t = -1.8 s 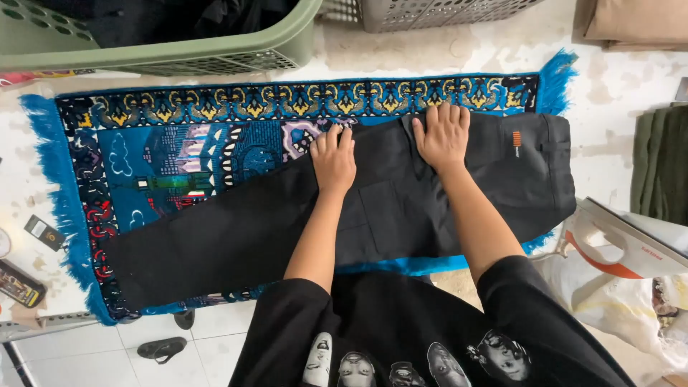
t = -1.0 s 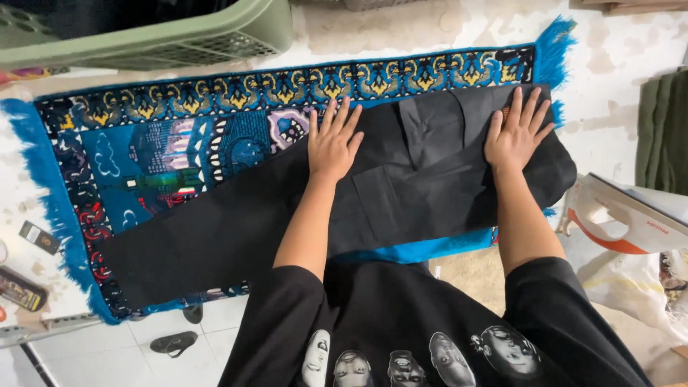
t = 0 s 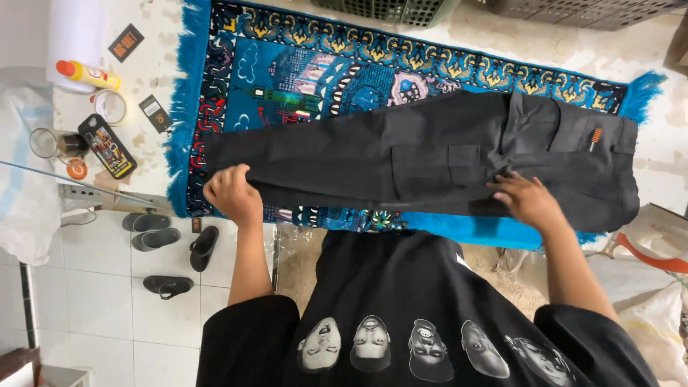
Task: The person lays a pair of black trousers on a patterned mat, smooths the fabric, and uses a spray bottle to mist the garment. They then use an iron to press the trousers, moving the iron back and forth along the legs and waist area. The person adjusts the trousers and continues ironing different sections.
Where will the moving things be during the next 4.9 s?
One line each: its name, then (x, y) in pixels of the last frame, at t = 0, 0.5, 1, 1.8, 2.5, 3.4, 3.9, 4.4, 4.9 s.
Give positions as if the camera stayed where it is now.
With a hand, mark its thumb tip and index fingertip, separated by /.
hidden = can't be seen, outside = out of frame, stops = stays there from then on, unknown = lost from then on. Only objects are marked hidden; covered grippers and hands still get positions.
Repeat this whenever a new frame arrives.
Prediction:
black cargo trousers: (430, 154) (427, 137) (428, 136) (423, 143) (432, 165) (429, 169) (420, 169) (436, 152) (413, 166)
left hand: (237, 173)/(248, 169) (316, 128)/(315, 109) (296, 173)/(294, 163) (289, 202)/(264, 191) (216, 248)/(249, 233) (297, 193)/(288, 171) (297, 177)/(292, 163) (263, 216)/(272, 230) (316, 233)/(292, 220)
right hand: (491, 196)/(492, 188) (425, 148)/(425, 142) (449, 165)/(452, 171) (554, 146)/(549, 162) (486, 124)/(504, 134) (333, 158)/(324, 146) (316, 186)/(315, 182) (383, 118)/(380, 115) (359, 123)/(344, 121)

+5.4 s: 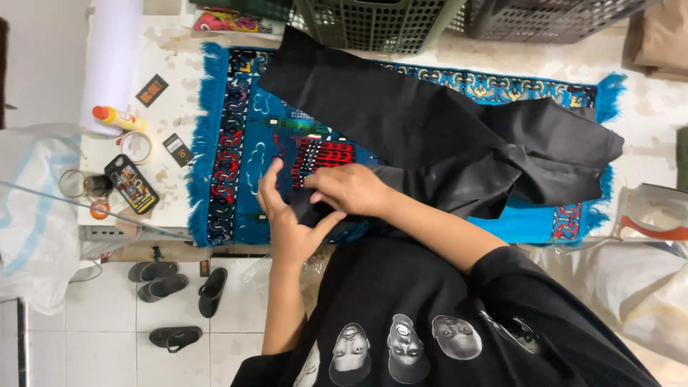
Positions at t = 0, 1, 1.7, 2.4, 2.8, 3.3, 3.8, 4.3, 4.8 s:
black cargo trousers: (446, 156) (438, 169) (413, 149) (422, 150) (436, 131) (436, 145) (418, 156) (404, 172) (400, 168)
left hand: (341, 207)/(312, 197) (181, 218)/(186, 221) (199, 158)/(158, 140) (357, 151)/(352, 129) (298, 148)/(264, 146) (279, 132)/(265, 146) (236, 176)/(204, 190) (220, 188)/(198, 194) (199, 182)/(197, 180)
right hand: (312, 200)/(304, 186) (561, 186)/(535, 190) (474, 119)/(479, 126) (584, 201)/(592, 216) (597, 132)/(624, 112) (492, 211)/(471, 219) (474, 246)/(469, 249) (567, 210)/(590, 205) (566, 192)/(584, 193)

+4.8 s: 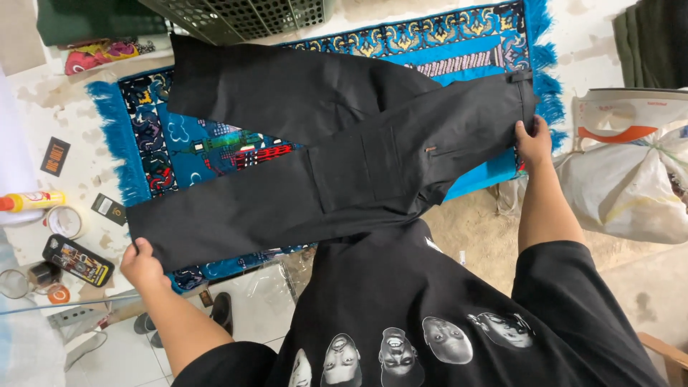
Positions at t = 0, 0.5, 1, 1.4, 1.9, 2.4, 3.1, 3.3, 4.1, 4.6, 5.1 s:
black cargo trousers: (344, 151) (349, 151) (348, 139) (370, 159) (385, 150) (430, 132) (423, 121) (420, 116) (421, 119) (410, 113) (400, 123)
left hand: (140, 236)/(138, 235) (139, 240)/(137, 240) (30, 270)/(33, 250) (154, 304)/(152, 321) (341, 137)/(329, 110) (394, 30)/(383, 31) (401, 144)/(391, 149) (370, 134)/(358, 139) (403, 98)/(399, 99) (389, 90)/(370, 105) (358, 157)/(338, 165)
right hand: (519, 118)/(537, 114) (531, 128)/(541, 143) (641, 36)/(646, 58) (519, 162)/(538, 146) (466, 206)/(462, 204) (506, 220)/(516, 221) (476, 187)/(478, 182) (499, 167)/(502, 170) (463, 174)/(460, 179) (439, 181)/(435, 190) (418, 199)/(408, 205)

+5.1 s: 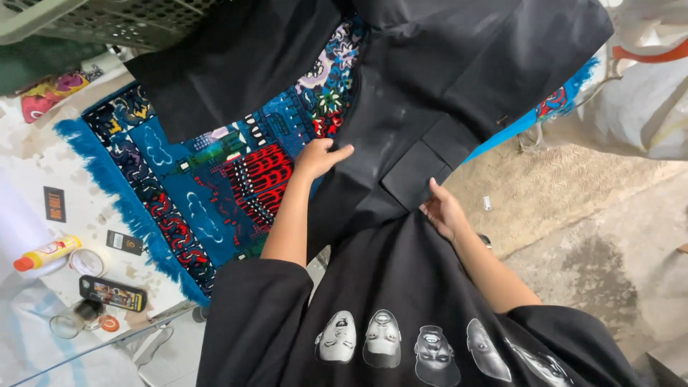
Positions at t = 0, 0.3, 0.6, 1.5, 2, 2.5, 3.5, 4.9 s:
black cargo trousers: (392, 97) (389, 109) (391, 121) (384, 141) (367, 140) (355, 147) (367, 126) (337, 141)
left hand: (353, 148)/(334, 159) (333, 162)/(322, 159) (332, 220)/(330, 210) (273, 256)/(276, 244) (261, 285)/(259, 234) (210, 301)/(212, 282) (248, 241)/(212, 236) (236, 249)/(222, 235)
right hand: (427, 177)/(417, 185) (409, 203)/(409, 191) (400, 223)/(404, 207) (370, 252)/(373, 276) (352, 249)/(341, 246) (329, 248)/(328, 253) (386, 169)/(396, 137) (384, 168)/(400, 133)

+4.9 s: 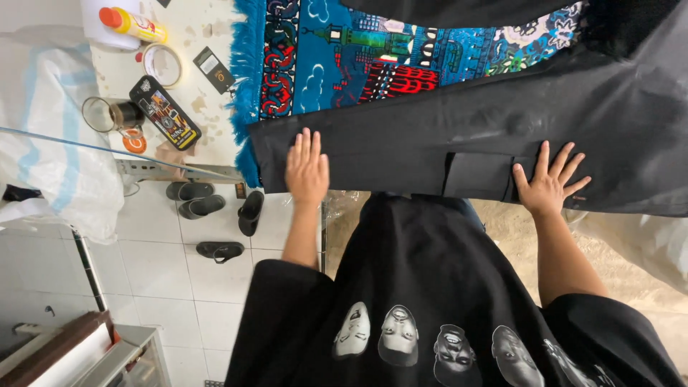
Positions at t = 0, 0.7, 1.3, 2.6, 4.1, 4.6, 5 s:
black cargo trousers: (505, 113) (520, 112) (527, 112) (581, 88) (582, 110) (627, 93) (648, 67)
left hand: (324, 154)/(316, 132) (424, 157)/(433, 135) (305, 131)/(293, 109) (572, 124)/(593, 92) (549, 19)/(555, 9) outside outside
right hand: (516, 165)/(548, 142) (517, 164)/(549, 142) (516, 166)/(546, 142) (627, 127)/(652, 102) (684, 120)/outside outside outside

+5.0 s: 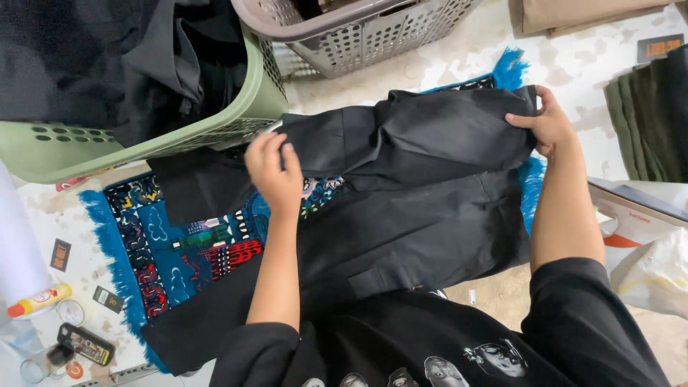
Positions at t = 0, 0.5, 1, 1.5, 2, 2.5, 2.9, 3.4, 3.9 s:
black cargo trousers: (355, 204) (362, 187) (370, 187) (368, 188) (359, 204) (354, 214) (355, 219) (351, 210) (349, 212)
left hand: (283, 144)/(283, 136) (320, 97)/(315, 108) (306, 93)/(311, 68) (390, 176)/(376, 134) (334, 246)/(316, 222) (334, 258)/(319, 240) (289, 271)/(264, 261) (341, 263)/(325, 244) (298, 264)/(274, 253)
right hand: (507, 115)/(526, 89) (514, 92)/(543, 83) (442, 194)/(470, 170) (447, 206)/(478, 182) (407, 233)/(410, 205) (350, 258)/(344, 233) (384, 228)/(385, 203) (324, 266)/(311, 242) (360, 211)/(352, 191)

